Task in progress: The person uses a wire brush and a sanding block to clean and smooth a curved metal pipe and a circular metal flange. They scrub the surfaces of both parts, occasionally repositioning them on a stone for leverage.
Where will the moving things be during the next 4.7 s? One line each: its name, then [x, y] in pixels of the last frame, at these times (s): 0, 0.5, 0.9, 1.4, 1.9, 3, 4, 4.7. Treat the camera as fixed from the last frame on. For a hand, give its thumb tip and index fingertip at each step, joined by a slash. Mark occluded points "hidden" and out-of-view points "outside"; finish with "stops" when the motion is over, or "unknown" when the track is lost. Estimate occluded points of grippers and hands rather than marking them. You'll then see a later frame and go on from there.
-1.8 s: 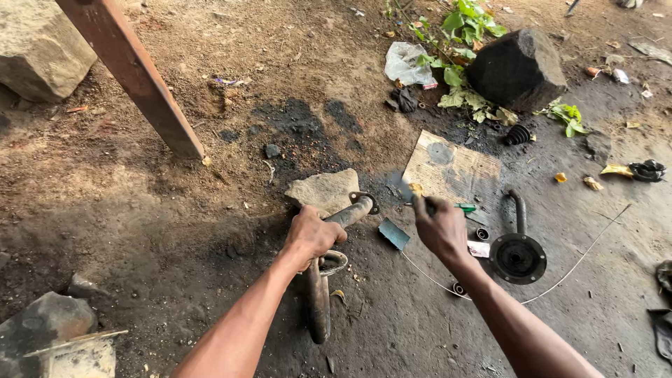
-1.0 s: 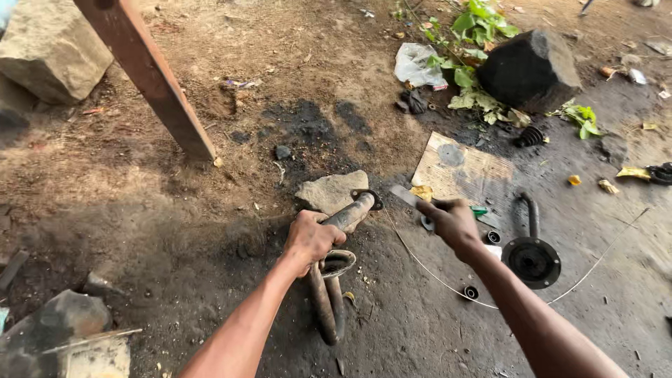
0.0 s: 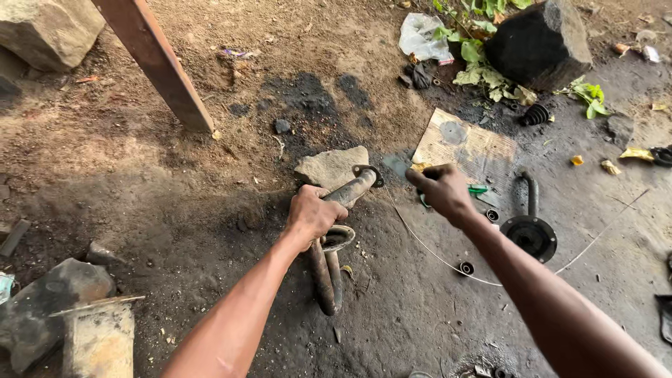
flat metal scraping blade: [399, 167] [389, 171] [397, 166] [397, 157] [382, 170] [348, 179] [322, 213] [314, 217]
left hand: [342, 215]/[333, 211] [340, 214]/[333, 211] [337, 217]/[331, 212] [337, 216]/[331, 210] [336, 215]/[331, 215] [321, 185]/[319, 181] [333, 200]/[325, 208] [329, 198]/[322, 202]
right hand: [408, 176]/[411, 186] [400, 173]/[409, 190] [399, 170]/[416, 188] [393, 168]/[414, 189] [389, 189]/[393, 195] [355, 207]/[348, 193] [339, 236]/[352, 230] [338, 224]/[355, 223]

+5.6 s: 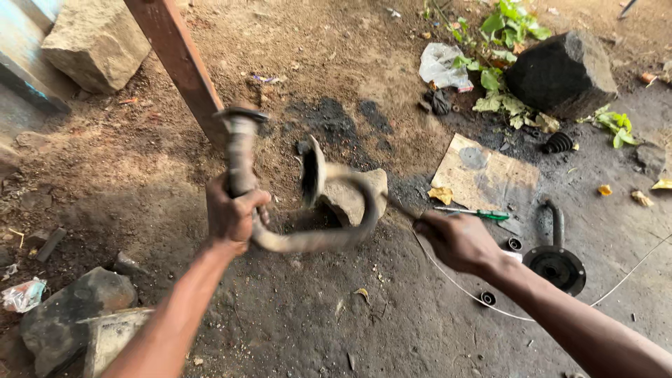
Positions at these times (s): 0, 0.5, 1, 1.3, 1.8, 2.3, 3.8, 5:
curved metal pipe with flanged ends: [304, 242] [321, 201] [333, 211] [344, 211] [360, 216] [365, 215] [359, 205] [365, 195]
flat metal scraping blade: [403, 208] [372, 211] [340, 217] [337, 222] [349, 238] [366, 226] [357, 220] [361, 205]
left hand: [261, 197]/[257, 191] [301, 216]/[296, 218] [276, 198]/[273, 198] [294, 192]/[286, 190] [324, 187]/[317, 192] [308, 180]/[298, 181] [295, 186]/[287, 193] [339, 187]/[335, 183]
right hand: [420, 228]/[421, 232] [384, 224]/[386, 235] [355, 230]/[360, 244] [361, 235]/[365, 240] [355, 258]/[356, 264] [373, 243]/[376, 248] [364, 237]/[362, 250] [370, 211]/[371, 215]

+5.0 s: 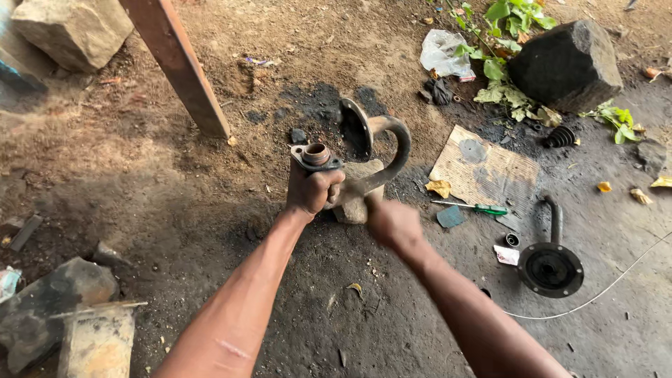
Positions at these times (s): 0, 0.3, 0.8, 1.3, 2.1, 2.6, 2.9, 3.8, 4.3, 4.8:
flat metal scraping blade: [361, 194] [361, 192] [356, 202] [350, 211] [351, 203] [346, 193] [356, 190] [332, 192] [345, 195] [338, 202]
left hand: [340, 174]/[336, 171] [345, 183]/[341, 181] [352, 192]/[352, 189] [345, 191]/[341, 190] [346, 199]/[338, 204] [350, 213]/[342, 216] [350, 218]/[337, 221] [370, 259]/[357, 247] [369, 267]/[362, 253] [366, 258]/[357, 245]
right hand: [371, 201]/[372, 204] [365, 200]/[366, 206] [361, 205]/[369, 208] [351, 212]/[355, 219] [357, 198]/[357, 208] [358, 199]/[358, 210] [357, 200]/[358, 213] [354, 209]/[359, 215] [365, 214]/[365, 219] [359, 222]/[357, 227]

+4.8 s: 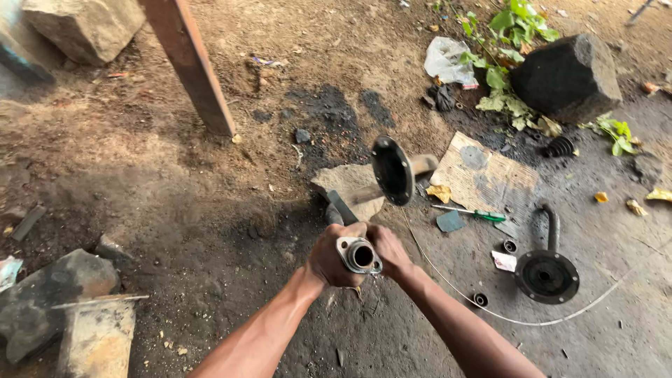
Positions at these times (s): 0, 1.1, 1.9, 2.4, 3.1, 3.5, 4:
curved metal pipe with flanged ends: [368, 195] [358, 197] [331, 241] [317, 211] [318, 204] [321, 200] [321, 188]
flat metal scraping blade: [341, 207] [341, 208] [363, 234] [357, 205] [357, 209] [364, 204] [359, 190]
left hand: [369, 263]/[361, 251] [314, 185]/[309, 191] [306, 188]/[297, 188] [322, 119]/[313, 113] [339, 126]/[335, 115] [339, 120]/[341, 121] [336, 109]/[336, 106]
right hand: [361, 228]/[359, 233] [376, 216]/[374, 216] [386, 236]/[382, 239] [373, 215]/[379, 223] [370, 212]/[369, 215] [390, 217]/[388, 223] [380, 196]/[384, 204]

